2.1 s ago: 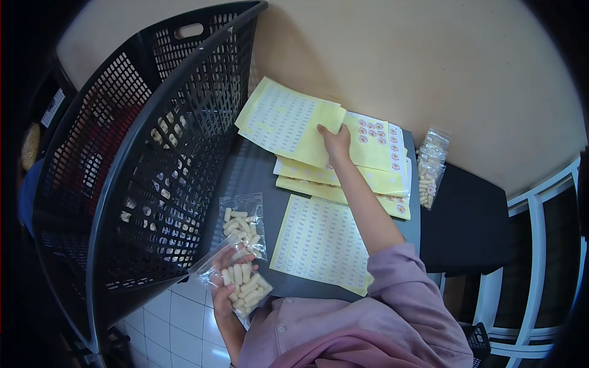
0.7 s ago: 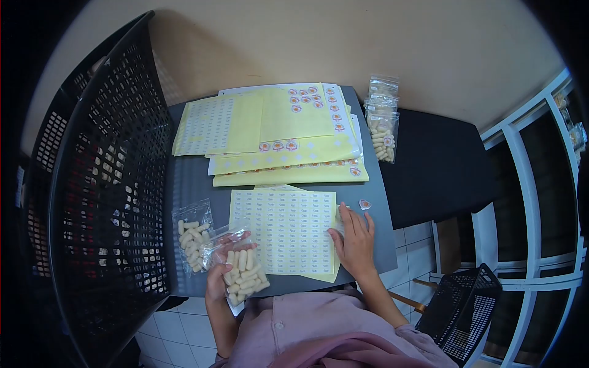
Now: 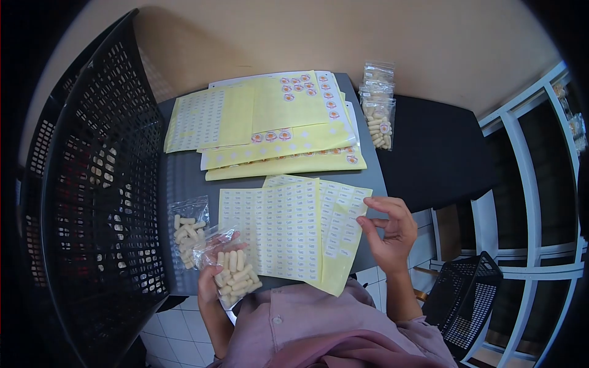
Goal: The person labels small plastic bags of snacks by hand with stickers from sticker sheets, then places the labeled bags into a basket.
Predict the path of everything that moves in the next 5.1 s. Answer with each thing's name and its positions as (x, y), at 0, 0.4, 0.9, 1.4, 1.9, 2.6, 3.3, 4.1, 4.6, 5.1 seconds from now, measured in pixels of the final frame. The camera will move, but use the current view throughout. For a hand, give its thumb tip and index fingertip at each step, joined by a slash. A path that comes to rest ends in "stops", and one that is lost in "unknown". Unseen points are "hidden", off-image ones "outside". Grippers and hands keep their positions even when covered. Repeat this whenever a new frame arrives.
clear zip bag of pale snack sticks: (230, 268) (234, 264) (194, 270) (210, 273) (236, 272) (280, 238) (276, 248) (277, 238) (280, 235) (287, 218)
mostly full yellow price label sheet: (337, 235) (384, 218) (289, 223) (277, 229) (276, 223) (281, 217) stops
left hand: (220, 267)/(228, 243) (222, 265)/(229, 233) (178, 280)/(187, 239) (200, 279)/(203, 240) (224, 276)/(233, 234) (282, 226)/(266, 212) (274, 245)/(244, 231) (279, 232)/(240, 209) (279, 228)/(234, 203) (269, 213)/(230, 183)
right hand: (363, 218)/(373, 201) (435, 236)/(464, 224) (370, 200)/(383, 196) (320, 232)/(332, 212) (306, 222)/(308, 195) (287, 223)/(289, 215) (278, 248)/(282, 240) (291, 227)/(295, 221) (302, 220)/(297, 220) (314, 203)/(300, 204)

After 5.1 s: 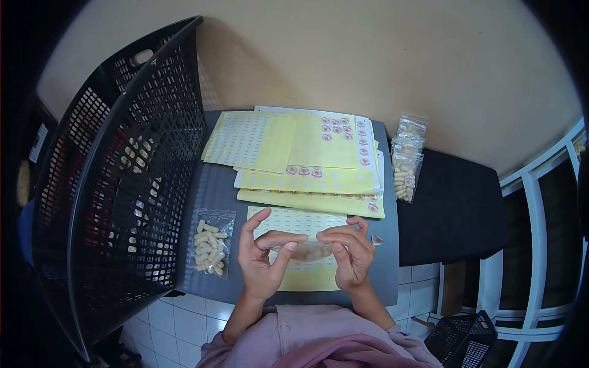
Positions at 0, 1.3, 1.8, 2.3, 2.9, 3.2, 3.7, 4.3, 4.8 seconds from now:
clear zip bag of pale snack sticks: (307, 249) (240, 237) (287, 140) (291, 142) (291, 143) (292, 144) (294, 143) (319, 140) (291, 188)
round pink and orange logo sticker: hidden (327, 137) hidden hidden (332, 135) (333, 135) (337, 134) (326, 154) (308, 188)
left hand: (293, 242)/(265, 209) (239, 215)/(256, 214) (285, 129)/(295, 135) (288, 131)/(298, 139) (286, 133)/(300, 133) (285, 134)/(301, 130) (287, 133)/(301, 132) (295, 125)/(316, 128) (282, 200)/(276, 172)
right hand: (333, 242)/(322, 240) (343, 153)/(345, 142) (320, 142)/(331, 138) (324, 136)/(329, 137) (334, 134)/(334, 134) (337, 134)/(337, 134) (341, 136)/(342, 134) (343, 128)/(345, 129) (319, 198)/(316, 192)

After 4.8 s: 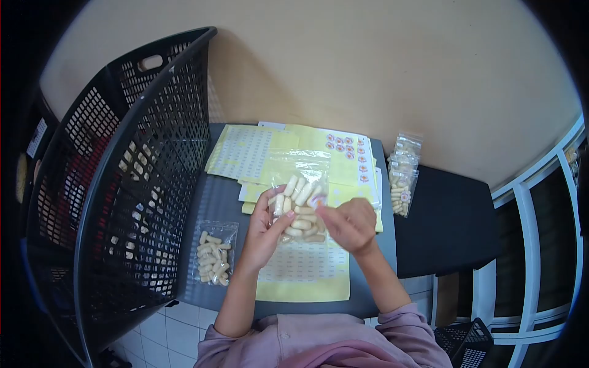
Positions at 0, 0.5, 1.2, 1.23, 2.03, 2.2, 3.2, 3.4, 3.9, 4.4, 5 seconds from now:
clear zip bag of pale snack sticks: (300, 202) (292, 220) (293, 220) (293, 220) (299, 226) (286, 228) (279, 254) (279, 253) (279, 253) (278, 252) (302, 260)
round pink and orange logo sticker: (318, 202) (304, 234) (300, 230) (300, 230) (306, 238) (288, 237) (278, 260) (278, 259) (277, 259) (276, 258) (305, 270)
small white price label: hidden hidden hidden hidden hidden hidden hidden hidden (342, 270) (342, 270) (337, 253)
left hand: (292, 213)/(285, 187) (287, 238)/(278, 209) (290, 239)/(280, 211) (289, 240)/(279, 211) (298, 245)/(285, 218) (283, 247)/(278, 225) (281, 267)/(276, 249) (280, 267)/(276, 249) (279, 266)/(275, 248) (277, 265)/(275, 248) (305, 274)/(289, 248)
right hand: (328, 212)/(326, 206) (315, 247)/(309, 240) (295, 263)/(300, 230) (294, 266)/(300, 229) (312, 278)/(319, 256) (347, 255)/(359, 241) (342, 276)/(346, 264) (343, 275)/(345, 263) (345, 274)/(343, 266) (346, 272)/(345, 266) (343, 258)/(343, 253)

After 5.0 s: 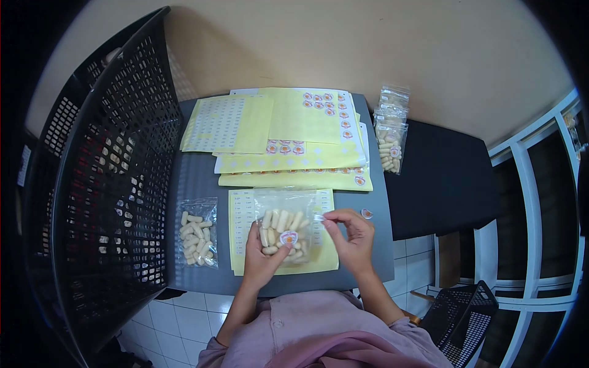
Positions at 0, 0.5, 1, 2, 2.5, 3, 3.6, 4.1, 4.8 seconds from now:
clear zip bag of pale snack sticks: (284, 229) (284, 232) (281, 228) (318, 235) (339, 214) (343, 197) (342, 197) (349, 199) (423, 159)
round pink and orange logo sticker: (289, 239) hidden hidden hidden (337, 229) (341, 210) (339, 211) (345, 211) (417, 170)
small white price label: (319, 218) (276, 216) (270, 212) (303, 212) (303, 190) (307, 173) (305, 176) (313, 175) (420, 138)
left hand: (289, 245)/(270, 217) (306, 253)/(271, 209) (301, 246)/(265, 205) (329, 262)/(301, 211) (341, 236)/(307, 191) (345, 219)/(321, 182) (343, 218)/(316, 185) (350, 218)/(325, 184) (348, 209)/(323, 168)
right hand: (326, 223)/(326, 217) (286, 218)/(289, 194) (279, 214)/(289, 187) (323, 214)/(339, 187) (340, 249)/(344, 224) (404, 180)/(411, 166) (389, 165)/(399, 154) (391, 175)/(397, 162) (410, 179)/(413, 171)

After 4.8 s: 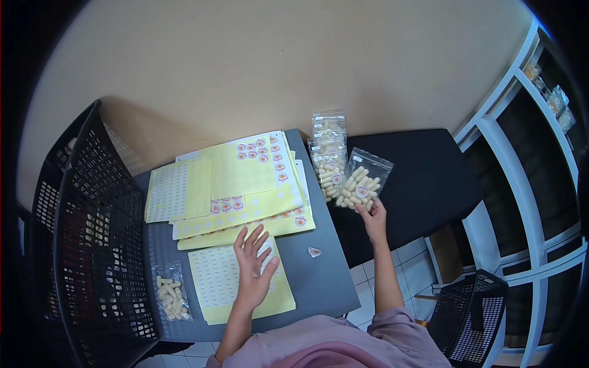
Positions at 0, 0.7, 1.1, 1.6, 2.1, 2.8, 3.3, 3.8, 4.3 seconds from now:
clear zip bag of pale snack sticks: (363, 181) (338, 178) (337, 176) (333, 181) stops
clear zip bag of pale snack sticks: (172, 293) (172, 293) (172, 293) (172, 293) (169, 295) (172, 305) (191, 306) stops
round pink and orange logo sticker: (362, 192) (340, 188) (342, 186) hidden hidden hidden hidden hidden hidden
small white price label: (357, 158) (325, 162) hidden hidden hidden hidden hidden hidden hidden
left hand: (276, 258)/(245, 226) (245, 267)/(222, 244) (246, 276)/(220, 255) (227, 301)/(210, 283) (173, 324)/(148, 312) (154, 307)/(151, 298) (166, 306)/(147, 290) (176, 309)/(145, 286) (171, 308)/(142, 294)
right hand: (355, 204)/(359, 194) (337, 200)/(356, 183) (327, 202)/(359, 179) (361, 185)/(376, 171) (168, 282)/(158, 264) (158, 305)/(148, 269) (171, 303)/(168, 296) (179, 308)/(178, 304) (177, 308)/(177, 304)

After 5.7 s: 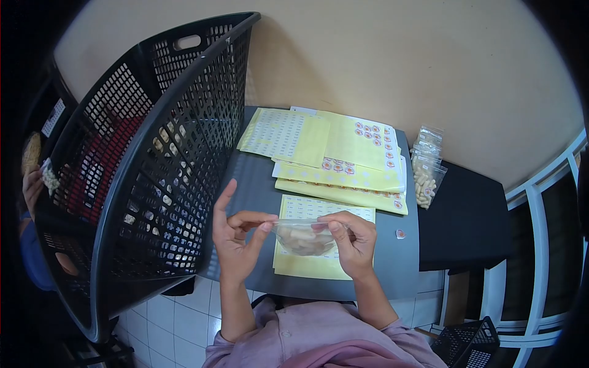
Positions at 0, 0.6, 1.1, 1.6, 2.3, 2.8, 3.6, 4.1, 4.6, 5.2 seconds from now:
clear zip bag of pale snack sticks: (305, 236) (298, 239) (290, 243) (297, 267) (298, 267) (298, 266) (301, 265) (299, 233) (295, 242) (295, 242)
mostly full yellow price label sheet: (326, 237) (326, 237) (326, 237) (326, 237) (328, 236) (326, 237) (329, 235) (334, 235) (340, 236) (350, 233)
small white price label: hidden hidden hidden hidden hidden hidden hidden hidden (372, 242) (367, 230)
left hand: (271, 224)/(234, 183) (274, 229)/(239, 197) (273, 237)/(275, 218) (298, 226)/(311, 241) (301, 228)/(313, 243) (302, 228)/(314, 243) (303, 229)/(315, 243) (303, 224)/(290, 205) (369, 246)/(370, 236) (368, 237)/(365, 223)
right hand: (328, 222)/(319, 220) (306, 230)/(315, 215) (309, 232)/(313, 208) (381, 249)/(390, 241) (363, 244)/(370, 233) (360, 243)/(367, 234) (365, 243)/(370, 229) (374, 242)/(375, 229) (376, 242)/(380, 225) (388, 233)/(394, 220)

